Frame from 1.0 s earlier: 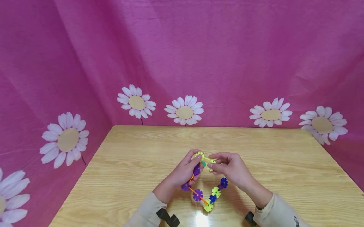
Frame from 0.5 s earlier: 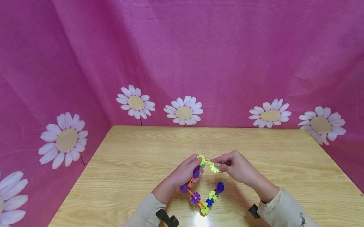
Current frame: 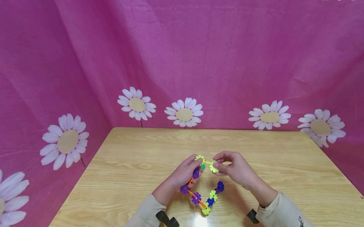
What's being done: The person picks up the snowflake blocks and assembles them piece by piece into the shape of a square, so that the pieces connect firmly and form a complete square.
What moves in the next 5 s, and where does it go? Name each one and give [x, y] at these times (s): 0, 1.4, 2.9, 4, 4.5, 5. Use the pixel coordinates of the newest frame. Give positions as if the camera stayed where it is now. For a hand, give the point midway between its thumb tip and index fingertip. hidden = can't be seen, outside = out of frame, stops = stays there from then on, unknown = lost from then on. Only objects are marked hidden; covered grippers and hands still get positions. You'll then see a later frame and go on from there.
multicolored snowflake block assembly: [202, 185] [202, 180] [201, 179] stops
green snowflake block: [202, 167] [202, 167] [202, 167] [206, 163] [212, 160] [213, 161]
left hand: [205, 159] [200, 157] [195, 157] stops
right hand: [214, 160] [210, 156] [207, 149] [209, 158] [214, 160] [213, 161]

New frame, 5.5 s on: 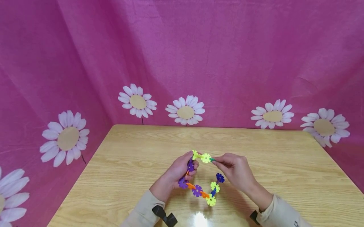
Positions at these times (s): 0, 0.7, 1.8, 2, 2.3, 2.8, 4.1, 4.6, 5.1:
multicolored snowflake block assembly: [202, 177] [202, 177] [203, 173] [202, 172] [201, 170] [204, 172] [208, 178] [213, 186] [214, 188]
green snowflake block: [213, 160] [212, 160] [213, 155] [212, 154] [212, 153] [214, 157] [218, 163] [221, 171] [221, 173]
left hand: [196, 155] [195, 157] [198, 149] [194, 150] [194, 149] [195, 152] [201, 160] [208, 173] [203, 176]
right hand: [214, 161] [213, 160] [215, 154] [220, 153] [221, 162] [222, 159] [223, 163] [225, 170] [226, 171]

